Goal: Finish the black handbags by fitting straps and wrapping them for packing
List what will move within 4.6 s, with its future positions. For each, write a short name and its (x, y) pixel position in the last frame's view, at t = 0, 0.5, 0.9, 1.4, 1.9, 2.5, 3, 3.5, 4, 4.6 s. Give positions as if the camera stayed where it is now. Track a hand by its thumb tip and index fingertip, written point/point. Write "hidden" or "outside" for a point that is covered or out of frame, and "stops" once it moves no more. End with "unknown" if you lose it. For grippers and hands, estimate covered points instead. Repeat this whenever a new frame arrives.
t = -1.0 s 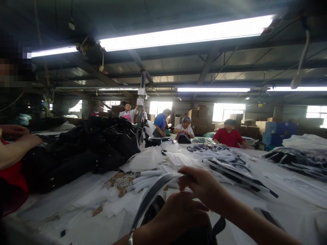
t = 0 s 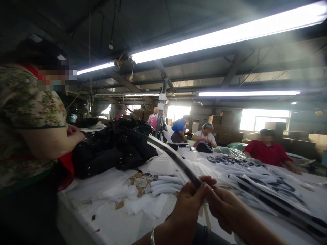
black handbag: (204, 235) (204, 235) (204, 235) (204, 235) (204, 235) (204, 235) outside (199, 237) (194, 229) (191, 228)
black leather strap: (179, 163) (180, 169) (168, 174) (156, 172) (162, 166) (196, 185) (214, 195) (214, 215) (203, 215) (192, 203)
translucent strap sleeve: (174, 159) (183, 173) (178, 190) (186, 197) (221, 210) (259, 244) stops
left hand: (208, 184)/(208, 179) (133, 134)/(142, 132) (119, 125)/(131, 125) (116, 121)/(126, 117) (121, 124)/(129, 123) (183, 182)/(187, 179) outside (186, 199)/(190, 191) (182, 188)/(185, 186) (182, 192)/(187, 188)
right hand: (203, 184)/(206, 204) (215, 191)/(215, 211) outside (190, 185)/(185, 168) (187, 190)/(188, 199) (194, 184)/(190, 182) (211, 191)/(216, 207) (214, 210)/(214, 229) (206, 210)/(211, 235) (192, 196)/(190, 198)

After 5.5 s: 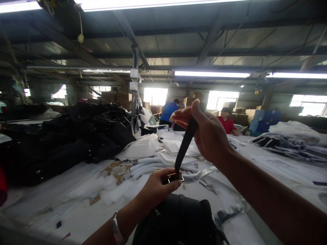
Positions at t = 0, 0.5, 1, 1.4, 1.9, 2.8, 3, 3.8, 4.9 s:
black handbag: (176, 223) (177, 222) (169, 223) (165, 220) (162, 222) (157, 223) (157, 221) (169, 214) (173, 216)
black leather strap: (185, 146) (185, 127) (193, 157) (194, 159) (195, 162) (198, 148) (198, 147) (153, 164) (179, 150)
left hand: (183, 184)/(183, 175) (190, 180)/(189, 172) (184, 177)/(185, 169) (181, 176)/(177, 162) (181, 181)/(177, 169) (174, 172)/(177, 169) (175, 171)/(176, 169) (167, 165)/(170, 165) (171, 187)/(172, 171)
right hand: (184, 113)/(173, 121) (178, 125)/(167, 141) (187, 158)/(181, 157) (193, 156)/(187, 156) (197, 156)/(195, 155) (179, 158)/(179, 160) (176, 160)/(177, 161) (160, 162)/(154, 156) (163, 128)/(160, 131)

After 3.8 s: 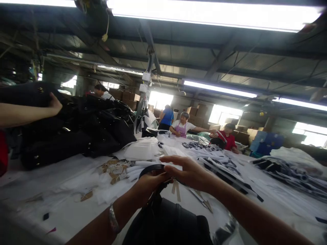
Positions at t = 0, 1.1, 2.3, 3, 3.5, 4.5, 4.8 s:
black leather strap: (156, 169) (189, 159) (185, 174) (174, 152) (171, 148) (159, 159) (159, 190)
left hand: (170, 172)/(172, 173) (174, 197)/(174, 179) (162, 179)/(162, 173) (163, 182)/(162, 174) (162, 178)/(164, 174) (157, 190)/(160, 195) (131, 198)/(128, 204)
right hand: (165, 168)/(159, 161) (175, 134)/(170, 137) (192, 166)/(188, 170) (175, 160)/(172, 138) (168, 182)/(163, 174) (168, 190)/(161, 166) (178, 188)/(169, 169)

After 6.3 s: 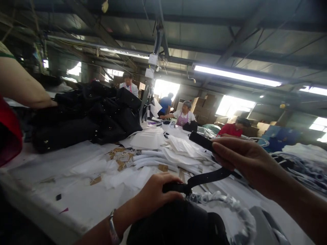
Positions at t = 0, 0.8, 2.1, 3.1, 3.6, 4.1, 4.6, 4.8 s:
black handbag: (176, 227) (178, 218) (179, 226) (170, 225) (176, 227) (172, 228) (173, 231) (172, 231)
black leather strap: (207, 178) (181, 189) (181, 202) (172, 199) (173, 202) (169, 201) stops
left hand: (184, 198)/(185, 182) (177, 192)/(178, 183) (175, 211)/(180, 195) (166, 206)/(166, 185) (168, 209)/(166, 186) (166, 208)/(164, 188) (169, 214)/(166, 194) (171, 214)/(168, 196)
right hand: (212, 148)/(213, 158) (189, 195)/(194, 204) (191, 208)/(199, 214) (179, 199)/(171, 199) (181, 199)/(178, 207) (174, 197)/(169, 188) (175, 204)/(166, 190) (173, 204)/(166, 191)

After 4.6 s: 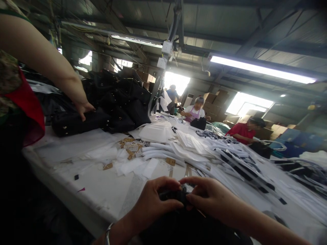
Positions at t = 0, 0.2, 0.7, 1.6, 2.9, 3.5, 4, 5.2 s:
black handbag: (186, 226) (185, 226) (190, 222) (196, 229) (193, 229) (179, 223) (180, 223) (172, 232)
black leather strap: (181, 196) (180, 196) (183, 195) (179, 197) (185, 190) (171, 191) (173, 191) (172, 193)
left hand: (183, 208)/(179, 189) (185, 209)/(181, 191) (178, 199)/(180, 184) (161, 178)/(159, 174) (148, 182)/(150, 179) (169, 199)/(171, 188) (172, 196)/(174, 186) (169, 201)/(169, 191)
right hand: (189, 200)/(179, 185) (187, 200)/(178, 185) (185, 181)/(182, 188) (197, 212)/(192, 216) (204, 184)/(220, 203) (179, 198)/(171, 190) (177, 196)/(173, 186) (173, 201)/(178, 194)

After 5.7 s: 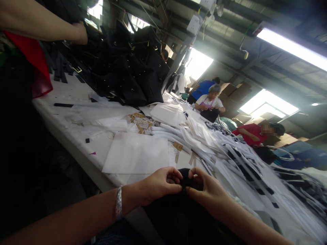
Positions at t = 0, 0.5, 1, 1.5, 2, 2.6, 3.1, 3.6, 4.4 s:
black handbag: (184, 218) (185, 219) (188, 220) (202, 217) (219, 221) outside (242, 241) outside (227, 231)
black leather strap: (186, 181) (186, 183) (186, 185) (188, 176) (221, 180) (244, 181) (234, 176) (236, 179) (216, 174)
translucent strap sleeve: (243, 210) (243, 210) (243, 210) (243, 210) (243, 210) (243, 210) (266, 203) outside (286, 213)
left hand: (185, 192)/(184, 181) (184, 194)/(184, 184) (185, 194)/(183, 185) (182, 185)/(185, 184) (221, 184)/(217, 173) (250, 185)/(236, 187) (246, 184)/(226, 185) (249, 184)/(225, 184) (250, 193)/(228, 186)
right hand: (188, 191)/(190, 183) (187, 194)/(191, 188) (191, 197)/(192, 187) (193, 186)/(189, 180) (244, 171)/(229, 164) (247, 203)/(236, 162) (243, 186)/(235, 174) (229, 194)/(231, 157) (228, 179)/(223, 172)

